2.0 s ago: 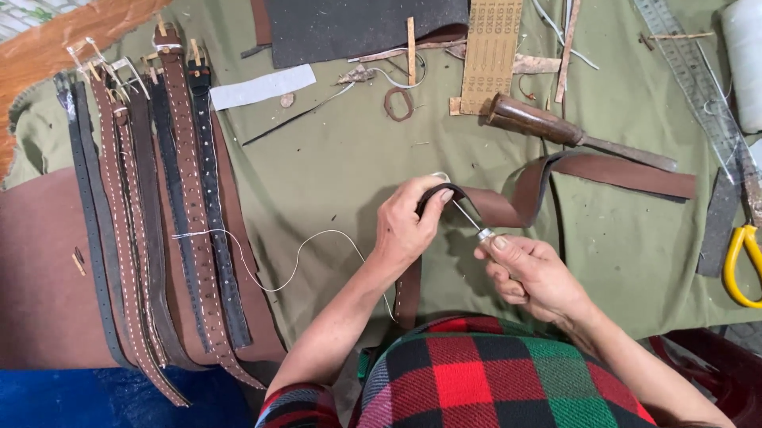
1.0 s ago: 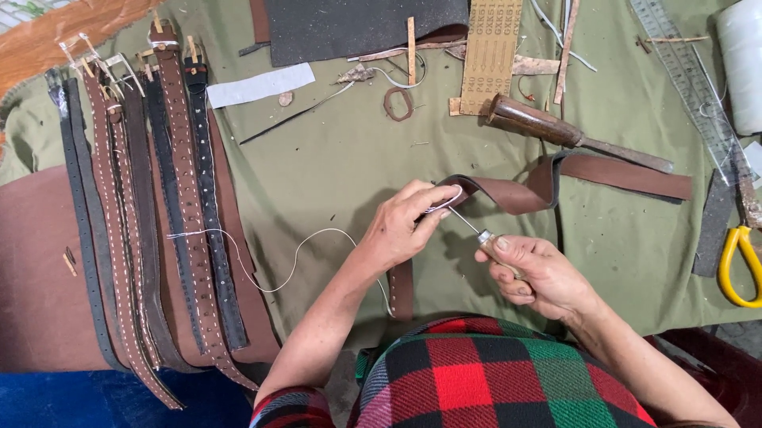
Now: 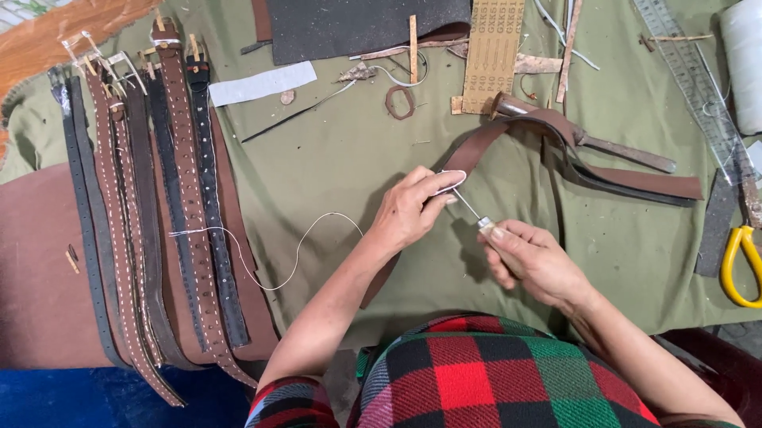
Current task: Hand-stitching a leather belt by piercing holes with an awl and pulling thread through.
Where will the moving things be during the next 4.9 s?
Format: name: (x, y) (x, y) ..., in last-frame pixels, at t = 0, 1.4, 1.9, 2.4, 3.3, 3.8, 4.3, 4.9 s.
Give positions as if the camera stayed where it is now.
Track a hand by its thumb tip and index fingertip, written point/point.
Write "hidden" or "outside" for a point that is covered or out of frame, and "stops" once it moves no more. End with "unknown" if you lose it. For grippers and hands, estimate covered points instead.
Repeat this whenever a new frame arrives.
brown and black two-layer leather strap: (476, 145) (459, 131) (411, 111) (470, 169) (480, 159) (429, 143) (427, 145) (435, 147)
stitching awl with pale wooden handle: (487, 226) (488, 222) (515, 223) (527, 164) (535, 153) (499, 214) (491, 220) (477, 214)
white stitching thread: (452, 181) (423, 161) (395, 155) (477, 223) (366, 156) stops
left hand: (450, 197)/(461, 178) (411, 163)/(420, 154) (400, 169)/(396, 144) (472, 233)/(481, 224) (461, 222)/(455, 192) (431, 193)/(439, 176) (429, 196)/(436, 178) (434, 194)/(433, 184)
right hand: (493, 229)/(485, 245) (482, 240)/(486, 218) (502, 240)/(512, 218) (502, 187)/(505, 182) (500, 187)/(507, 171) (501, 227)/(491, 193) (491, 231)/(481, 197) (471, 229)/(466, 198)

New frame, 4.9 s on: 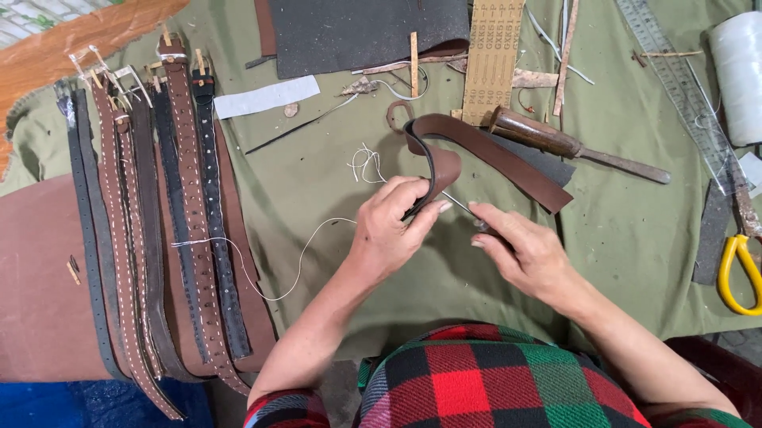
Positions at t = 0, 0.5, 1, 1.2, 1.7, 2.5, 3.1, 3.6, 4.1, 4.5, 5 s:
brown and black two-layer leather strap: (438, 157) (462, 148) (498, 153) (501, 143) (509, 169) (510, 168) (511, 174) (506, 172) (567, 203) (576, 205) (564, 207)
stitching awl with pale wooden handle: (480, 222) (464, 187) hidden hidden hidden hidden hidden hidden hidden hidden hidden
left hand: (438, 202)/(436, 193) (444, 178)/(445, 180) (481, 188)/(488, 189) (478, 183)/(484, 193) (479, 210)/(482, 207) (479, 205)/(488, 205) (475, 215)/(484, 209) (480, 210)/(488, 209) (498, 209)/(507, 211) (510, 237)/(498, 196) (503, 216)/(495, 225)
right hand: (474, 236)/(469, 206) (461, 198)/(460, 177) (489, 178)/(494, 147) (482, 178)/(501, 122) (495, 178)/(501, 163) (488, 175)/(501, 173) (491, 181)/(508, 178) (521, 147)/(536, 141) (642, 186)/(559, 175) (524, 181)/(501, 187) (516, 188)/(495, 201)

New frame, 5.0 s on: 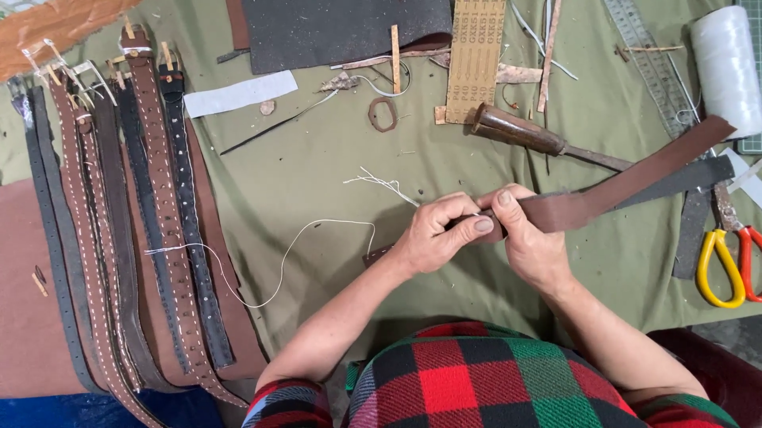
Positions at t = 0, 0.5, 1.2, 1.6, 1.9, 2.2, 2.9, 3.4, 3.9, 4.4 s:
brown and black two-layer leather strap: (550, 212) (551, 209) (532, 217) (519, 215) (526, 209) (521, 205) (515, 213) (511, 211) stops
stitching awl with pale wooden handle: hidden hidden (490, 215) (491, 236) (492, 233) (496, 237) (491, 245) stops
white stitching thread: (381, 183) (381, 183) (381, 183) (381, 183) (381, 183) (446, 209) (441, 217) (442, 216) (435, 216) (436, 217)
left hand: (489, 222)/(481, 230) (483, 217)/(472, 227) (481, 232)/(475, 232) (452, 205)/(471, 186) (454, 218)/(460, 208) (441, 215)/(448, 202) (440, 211)/(447, 208) (439, 213)/(447, 213) (423, 210)/(427, 209) (435, 214)/(439, 213)
right hand: (501, 192)/(480, 205) (499, 189)/(484, 204) (472, 228)/(469, 199) (488, 245)/(477, 226) (493, 250)/(478, 233) (500, 251)/(483, 239) (495, 260)/(486, 244) stops

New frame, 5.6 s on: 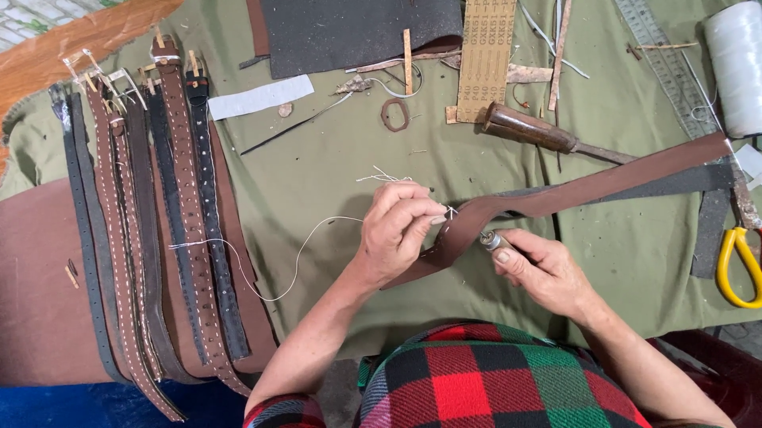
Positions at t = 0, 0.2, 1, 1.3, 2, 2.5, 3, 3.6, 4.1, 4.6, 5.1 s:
brown and black two-layer leather strap: (514, 206) (518, 206) (511, 209) (511, 209) (509, 208) (508, 209) (503, 206) (500, 180) (503, 170) (490, 174) (456, 136)
stitching awl with pale wooden handle: (491, 241) (494, 242) (483, 247) (482, 244) (477, 241) (477, 238) (473, 240) (480, 243) (486, 250) (488, 237) (484, 235)
white stitching thread: (446, 213) (446, 210) (441, 217) (429, 225) (440, 209) (394, 219) (448, 230) (449, 228) (444, 229) (447, 226) (448, 220)
left hand: (436, 213)/(440, 210) (434, 211)/(436, 209) (427, 209)/(428, 194) (462, 239)/(434, 207) (462, 235)/(440, 197) (447, 231)/(451, 204) (440, 216)/(436, 201) (439, 201)/(439, 195) (439, 196)/(440, 195) (450, 202)/(446, 204) (445, 195)/(438, 208)
right hand: (500, 252)/(486, 255) (505, 246)/(491, 264) (495, 250)/(483, 266) (492, 249)/(481, 266) (483, 246)/(478, 266) (480, 243)/(480, 267) (476, 244)/(473, 264) (479, 260)/(480, 248) (498, 250)/(482, 270) (487, 256)/(490, 236) (485, 244)/(488, 255)

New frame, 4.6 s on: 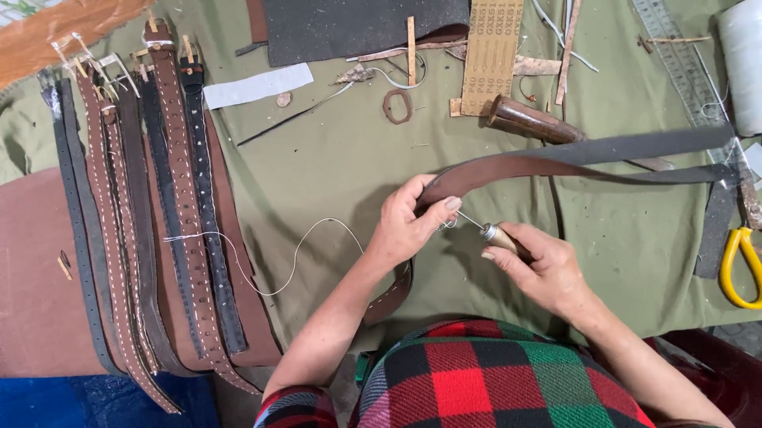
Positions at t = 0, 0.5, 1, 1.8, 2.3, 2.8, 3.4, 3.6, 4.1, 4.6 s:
brown and black two-layer leather strap: (494, 169) (460, 128) (455, 127) (450, 127) (452, 131) (459, 136) (461, 139) (468, 142) (459, 136) (451, 129)
stitching awl with pale wooden handle: (491, 233) (486, 232) (490, 236) (493, 237) (515, 227) (497, 256) (548, 213) (526, 240) (556, 196) (523, 170)
white stitching thread: (449, 221) (451, 216) (442, 218) (442, 217) (444, 217) (465, 219) (476, 216) (476, 216) (476, 216) (467, 203)
left hand: (453, 197)/(449, 199) (448, 189)/(439, 203) (435, 179)/(433, 196) (432, 179)/(430, 185) (436, 189)/(437, 194) (451, 199)/(449, 209) (458, 208)/(448, 223) (467, 211)/(456, 227) (456, 204)/(459, 222) (453, 194)/(450, 204)
right hand: (489, 252)/(492, 232) (488, 240)/(490, 252) (492, 247)/(486, 249) (494, 254)/(493, 243) (499, 237)/(514, 225) (469, 230)/(481, 241) (496, 218)/(517, 220) (482, 230)/(500, 235) (497, 213)/(518, 213) (474, 198)/(497, 193)

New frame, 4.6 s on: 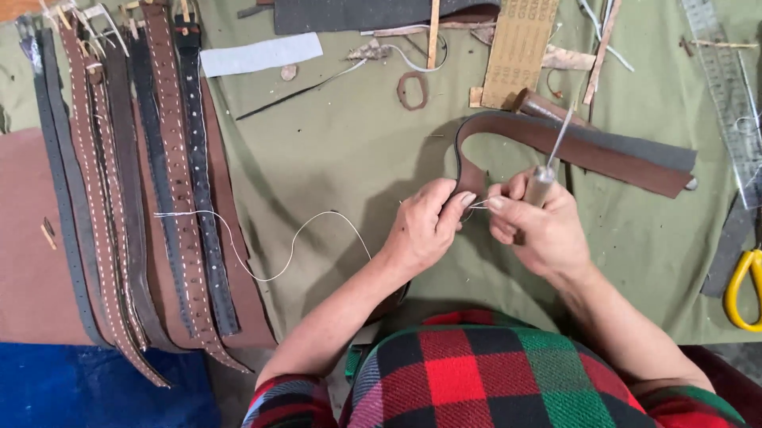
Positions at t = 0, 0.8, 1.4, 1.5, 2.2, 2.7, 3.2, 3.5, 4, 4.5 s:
stitching awl with pale wooden handle: (543, 178) (522, 199) (537, 202) (548, 195) (531, 194) (547, 200) (515, 215) (503, 221) (534, 250) (548, 230)
white stitching thread: (479, 206) (478, 213) (477, 214) (481, 211) (478, 210) (478, 216) (472, 228) (468, 226) (476, 221) (475, 226)
left hand: (466, 197)/(461, 207) (464, 198)/(462, 211) (456, 194)/(457, 202) (454, 192)/(456, 199) (457, 196)/(459, 202) (457, 199)/(458, 207) (464, 204)/(461, 208) (460, 204)/(459, 210) (468, 195)/(465, 199) (465, 183)/(458, 184)
right hand: (487, 203)/(512, 200) (486, 233)/(483, 219) (496, 221)/(496, 215) (513, 203)/(505, 207) (494, 205)/(487, 199) (500, 217)/(499, 213) (485, 241)/(478, 238) (472, 241)/(475, 244) (482, 260)/(483, 250) (493, 241)/(495, 251)

